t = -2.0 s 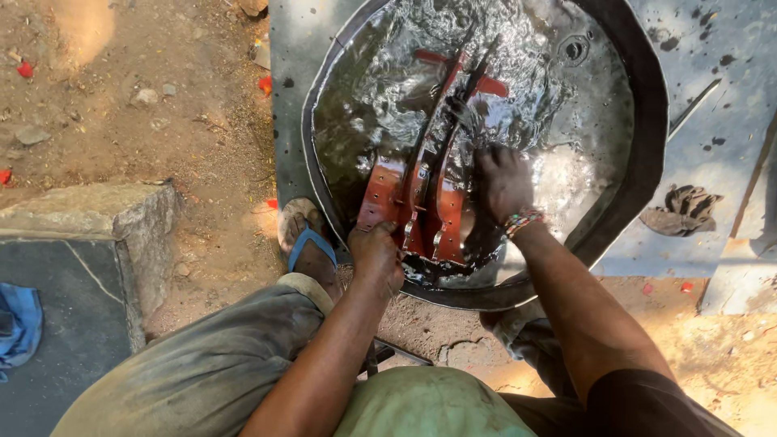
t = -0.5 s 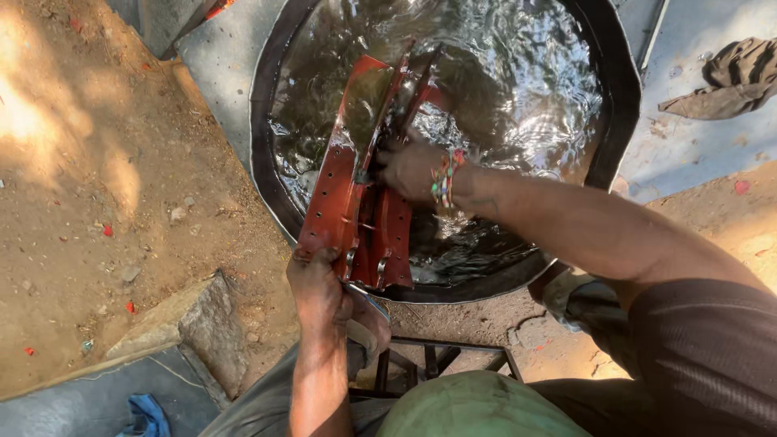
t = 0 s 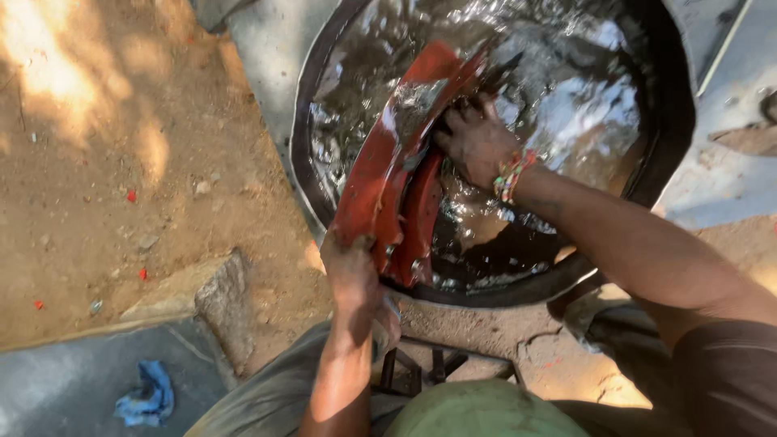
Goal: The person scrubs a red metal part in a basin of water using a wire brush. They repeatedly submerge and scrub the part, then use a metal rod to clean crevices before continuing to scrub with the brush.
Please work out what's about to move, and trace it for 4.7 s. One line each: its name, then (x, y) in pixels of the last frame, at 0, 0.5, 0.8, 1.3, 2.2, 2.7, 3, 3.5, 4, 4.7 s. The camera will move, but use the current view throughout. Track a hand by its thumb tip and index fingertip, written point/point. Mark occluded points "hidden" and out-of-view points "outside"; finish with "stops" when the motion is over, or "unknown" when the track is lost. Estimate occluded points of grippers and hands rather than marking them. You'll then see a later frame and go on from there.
red curved metal brake shoe: (403, 164) (408, 173) (415, 178) (415, 170) (405, 158) (411, 154) (411, 152) (410, 155) (425, 150) (432, 147)
dark wet rag strip: (427, 143) (431, 148) (434, 119) (425, 145) (416, 190) (417, 189) (410, 194) (420, 174) (429, 229) (417, 239)
left hand: (367, 237)/(359, 211) (369, 234)/(370, 208) (364, 238)/(360, 211) (364, 233)/(366, 212) (371, 227)/(368, 198) (371, 222)/(370, 200) (370, 221)/(367, 199) (376, 218)/(370, 191) (389, 211)/(384, 188) (378, 202)/(386, 193)
right hand: (461, 164)/(433, 142) (449, 163)/(428, 143) (442, 152)/(425, 132) (437, 171)/(420, 164) (417, 198)/(416, 185) (414, 178)/(417, 165) (417, 195)/(420, 186) (427, 206)/(430, 196) (419, 225)/(421, 216) (417, 238)/(421, 238)

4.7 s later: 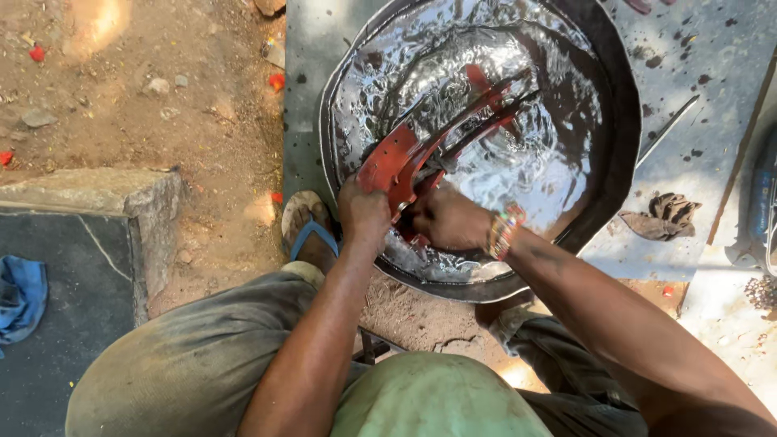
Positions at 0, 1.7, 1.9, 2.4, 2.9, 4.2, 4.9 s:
red curved metal brake shoe: (443, 146) (446, 142) (447, 141) (446, 139) (450, 135) (462, 137) (450, 141)
dark wet rag strip: (409, 222) (426, 179) (425, 179) (426, 177) (428, 181) (418, 216) (446, 197)
left hand: (368, 176)/(380, 170) (375, 201)/(368, 206) (383, 195)/(387, 191) (381, 182)/(383, 167) (380, 189)/(384, 185) (401, 179)/(408, 180) (388, 182)/(395, 176)
right hand: (413, 221)/(411, 224) (424, 185)/(421, 194) (423, 183)/(421, 196) (424, 202)/(429, 195) (422, 183)/(424, 191) (420, 221)/(420, 204) (462, 193)/(462, 192)

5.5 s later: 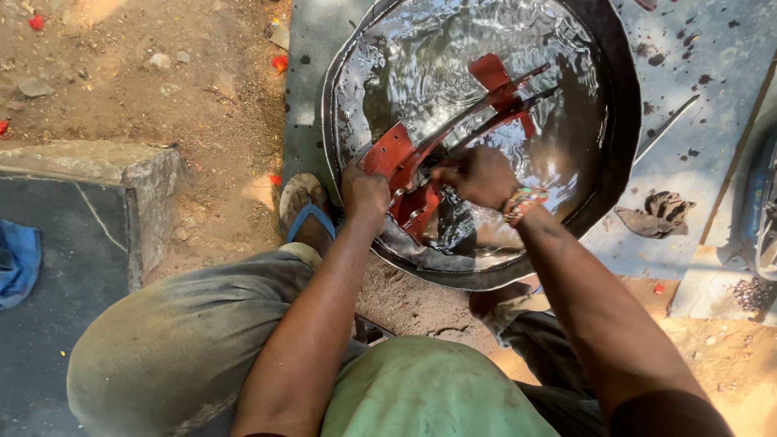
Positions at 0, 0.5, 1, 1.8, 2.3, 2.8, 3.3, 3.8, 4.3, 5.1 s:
dark wet rag strip: (442, 170) (438, 181) (459, 195) (407, 196) (545, 166) (569, 165) (418, 173) (418, 177) (433, 197) (584, 157)
left hand: (359, 169)/(365, 172) (361, 161)/(367, 159) (389, 188)/(389, 195) (380, 178)/(386, 181) (383, 171)/(391, 178) (377, 181)/(381, 180) (380, 189)/(377, 204) (380, 180)/(381, 194) (374, 191)/(375, 205) (378, 187)/(375, 201)
right hand: (438, 175)/(444, 171) (464, 182)/(472, 192) (498, 202)/(506, 211) (413, 178)/(418, 175) (688, 149)/(683, 150) (670, 124)/(661, 140) (419, 166)/(426, 165) (415, 177)/(426, 176) (460, 209)/(471, 203) (700, 176)/(693, 175)

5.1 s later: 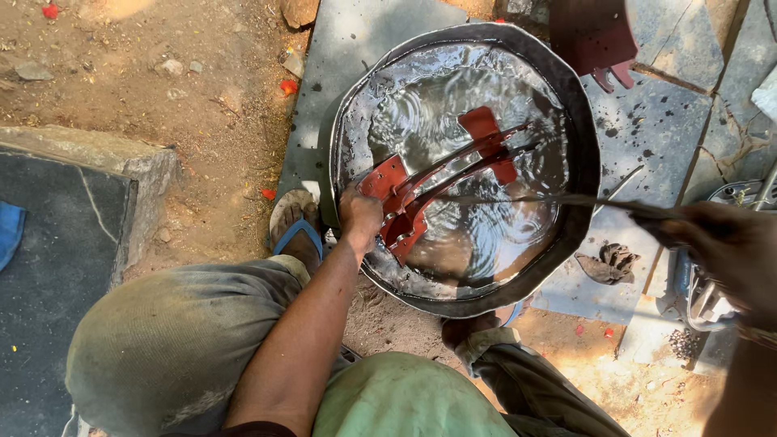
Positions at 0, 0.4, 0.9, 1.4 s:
dark wet rag strip: (571, 200) (587, 233) (527, 220) (494, 219)
left hand: (372, 210)/(367, 223) (374, 200)/(373, 204) (372, 206)/(374, 192) (371, 198)/(371, 187)
right hand: (668, 227)/(661, 225) (593, 247)/(585, 240) (510, 223)/(515, 215) (479, 233)/(488, 213)

